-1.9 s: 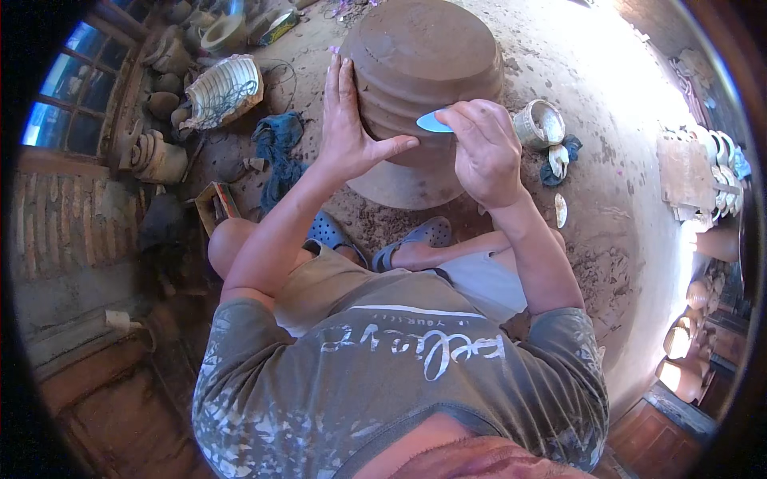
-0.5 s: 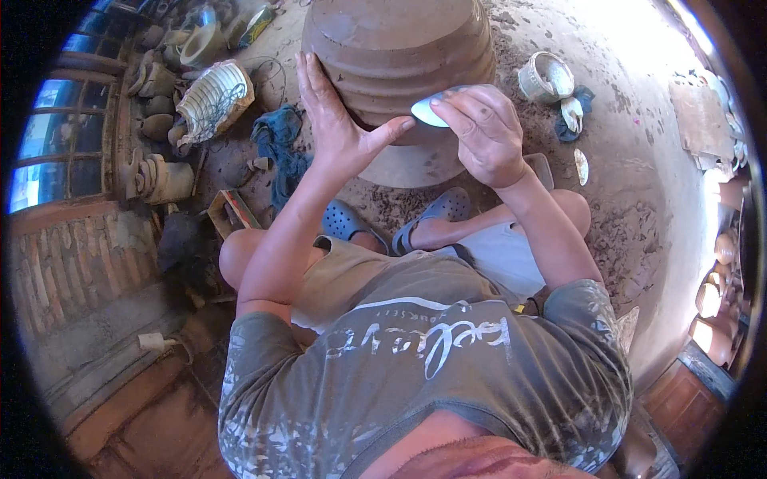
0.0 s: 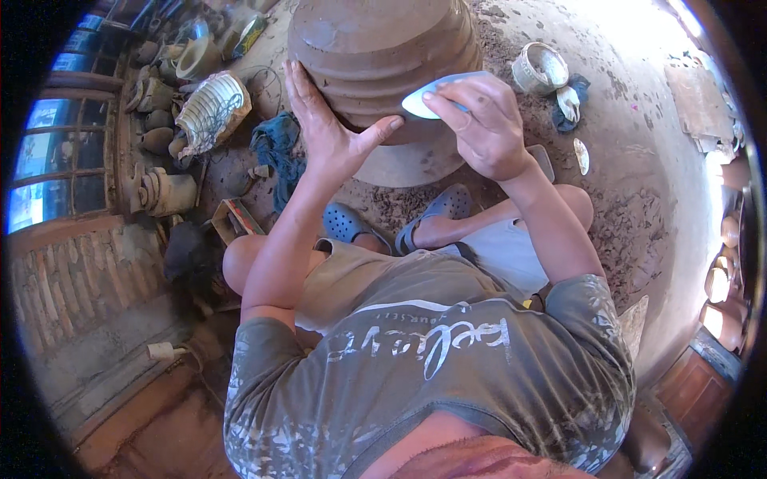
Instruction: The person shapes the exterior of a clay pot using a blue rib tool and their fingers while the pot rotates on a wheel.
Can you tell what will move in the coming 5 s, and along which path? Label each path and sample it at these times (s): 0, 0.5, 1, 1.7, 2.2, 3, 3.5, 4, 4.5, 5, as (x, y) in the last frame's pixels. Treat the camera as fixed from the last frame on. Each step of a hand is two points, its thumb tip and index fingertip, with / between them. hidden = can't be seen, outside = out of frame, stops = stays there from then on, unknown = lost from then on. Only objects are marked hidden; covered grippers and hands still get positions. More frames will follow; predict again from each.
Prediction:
ridged brown clay pot: (383, 57) (383, 62) (384, 64) (382, 68) (386, 67) (384, 73) stops
blue rib tool: (429, 99) (428, 113) (432, 113) (437, 118) (434, 137) (452, 132) (435, 128) (452, 131) (456, 152) (455, 119)
left hand: (402, 127)/(290, 64) (404, 128)/(292, 66) (381, 133)/(282, 59) (384, 129)/(281, 58) (388, 129)/(284, 58) (390, 128)/(286, 61) unknown
right hand: (450, 119)/(430, 98) (451, 125)/(431, 103) (444, 141)/(426, 121) (458, 136)/(439, 119) (457, 145)/(436, 128) (469, 151)/(451, 134) (451, 139)/(435, 123) (472, 147)/(455, 129) (476, 160)/(458, 146) (458, 144)/(443, 127)

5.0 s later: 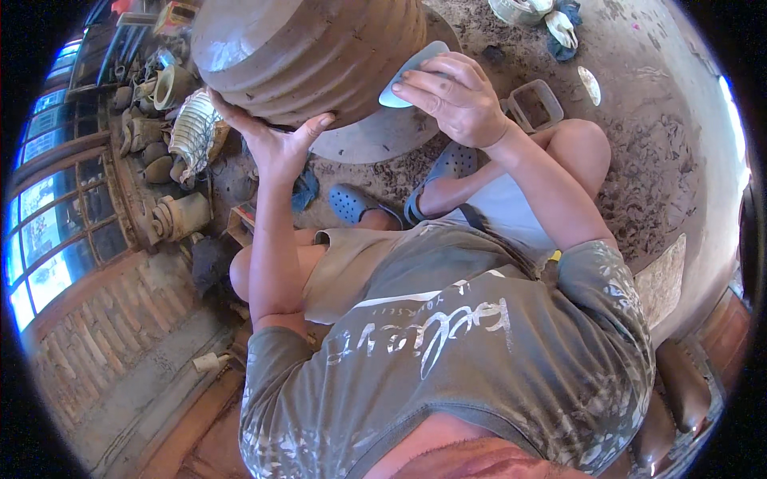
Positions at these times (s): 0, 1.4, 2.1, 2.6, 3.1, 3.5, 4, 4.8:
ridged brown clay pot: (309, 55) (310, 33) (307, 39) (309, 38) (304, 36) (294, 33) (305, 34) (283, 35)
round pottery wheel: (379, 129) (379, 129) (379, 129) (379, 129) (387, 126) (384, 124) (381, 122) (393, 117)
blue rib tool: (411, 75) (431, 103) (393, 102) (389, 101) (441, 98) (432, 65) (201, 38) (519, 189)
left hand: (339, 117)/(207, 91) (327, 112)/(204, 93) (333, 114)/(209, 89) (342, 113)/(220, 90) (375, 134)/(265, 94) (324, 76)/(206, 63) (300, 75)/(214, 39) (360, 101)/(258, 51)
right hand: (426, 102)/(398, 89) (428, 87)/(425, 88) (399, 85)/(395, 86) (398, 81)/(398, 83) (447, 65)/(445, 54) (439, 32)/(435, 17) (216, 15)/(203, 20) outside

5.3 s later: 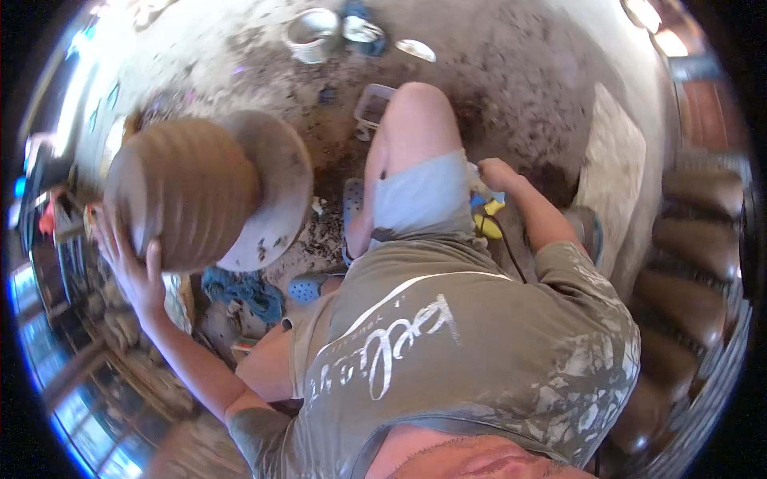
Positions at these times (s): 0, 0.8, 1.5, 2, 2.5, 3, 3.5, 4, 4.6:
blue rib tool: (482, 182) (465, 211) (465, 211) (465, 211) (465, 211) hidden hidden hidden hidden
small lump of clay: hidden hidden hidden hidden hidden hidden (306, 169) (288, 223) (216, 245)
left hand: (155, 237)/(110, 208) (127, 228)/(110, 196) unknown
right hand: (481, 181)/(480, 174) (530, 137)/(529, 144) (531, 135)/(542, 140) (530, 124)/(540, 116) (526, 117)/(531, 117) (522, 97)/(519, 99) (329, 189)/(313, 170) (297, 219)/(280, 218) (251, 220)/(233, 216)

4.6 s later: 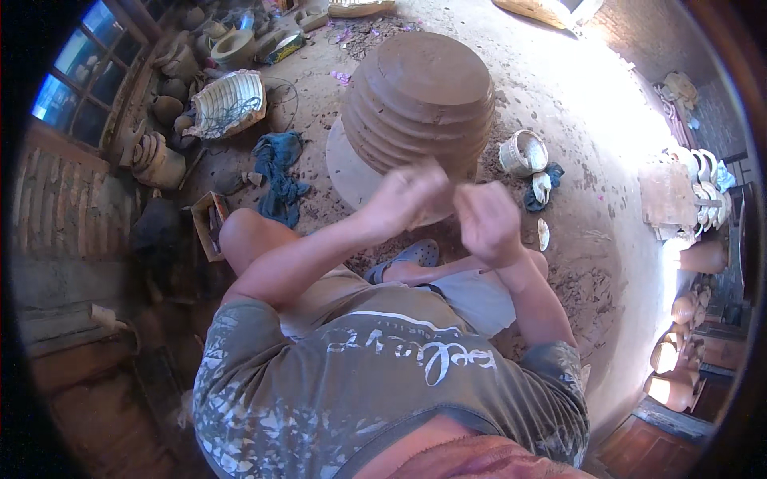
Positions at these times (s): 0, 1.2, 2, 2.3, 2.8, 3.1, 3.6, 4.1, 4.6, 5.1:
ridged brown clay pot: (419, 103) (417, 106) (411, 104) (402, 105) (402, 103) (402, 103) (402, 103) (414, 95) (418, 99) (419, 102)
round pottery wheel: (391, 182) (391, 182) (391, 182) (391, 182) (391, 182) (391, 182) (391, 182) (404, 196) (403, 196) (398, 189)
small lump of clay: (424, 175) (388, 31) (386, 25) (380, 27) (344, 58) (407, 155) (425, 163) (360, 104) (344, 73) (352, 55)
left hand: (435, 165)/(428, 195) (410, 48)/(405, 22) (400, 29)/(391, 23) (375, 23)/(383, 27) (333, 52)/(360, 51) (407, 158)/(414, 175) (428, 162)/(423, 146) (371, 96)/(352, 88) (365, 62)/(360, 65) (370, 49)/(376, 49)
right hand: (457, 203)/(462, 188) (435, 117)/(438, 114) (443, 119)/(448, 109) (419, 112)/(429, 102) (368, 69)/(377, 54) (419, 190)/(415, 161) (456, 183)/(458, 168) (417, 109)/(421, 106) (414, 104)/(423, 107) (476, 116)/(480, 109)

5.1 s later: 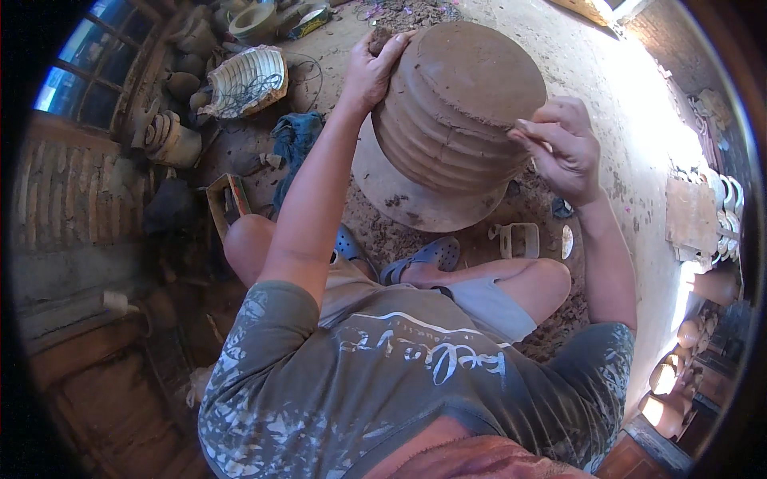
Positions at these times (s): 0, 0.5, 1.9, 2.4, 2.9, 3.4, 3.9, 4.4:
small lump of clay: (382, 42) (386, 35) (387, 129) (439, 227) (451, 237) (393, 146) (378, 123) (379, 57)
left hand: (404, 37)/(410, 36) (406, 31)/(416, 35) (407, 127)/(386, 100) (447, 229)/(440, 250) (463, 254)/(453, 250) (417, 156)/(392, 125) (390, 125)/(370, 100) (407, 54)/(386, 45)
right hand: (522, 133)/(529, 126) (521, 137)/(523, 123) (425, 170)/(430, 166) (445, 258)/(454, 226) (463, 261)/(467, 244) (501, 242)/(502, 225) (502, 234)/(500, 227) (490, 188)/(495, 182)

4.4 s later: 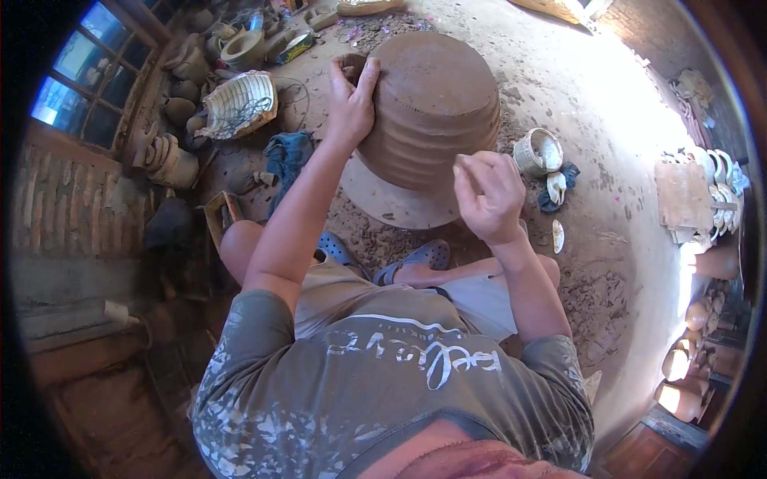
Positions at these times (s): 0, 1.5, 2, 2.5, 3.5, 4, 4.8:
small lump of clay: (352, 67) (354, 93) (352, 59) (372, 65) (377, 41) (378, 37) (368, 49)
left hand: (374, 61)/(358, 58) (367, 91)/(353, 77) (379, 57)/(357, 56) (410, 71)/(369, 61) (398, 44)/(388, 36) (385, 31)/(379, 29) (370, 41)/(380, 46)
right hand: (458, 170)/(462, 163) (461, 190)/(465, 164) (480, 170)/(480, 161) (428, 126)/(437, 129) (479, 137)/(503, 127) (465, 135)/(498, 115) (408, 117)/(438, 92)

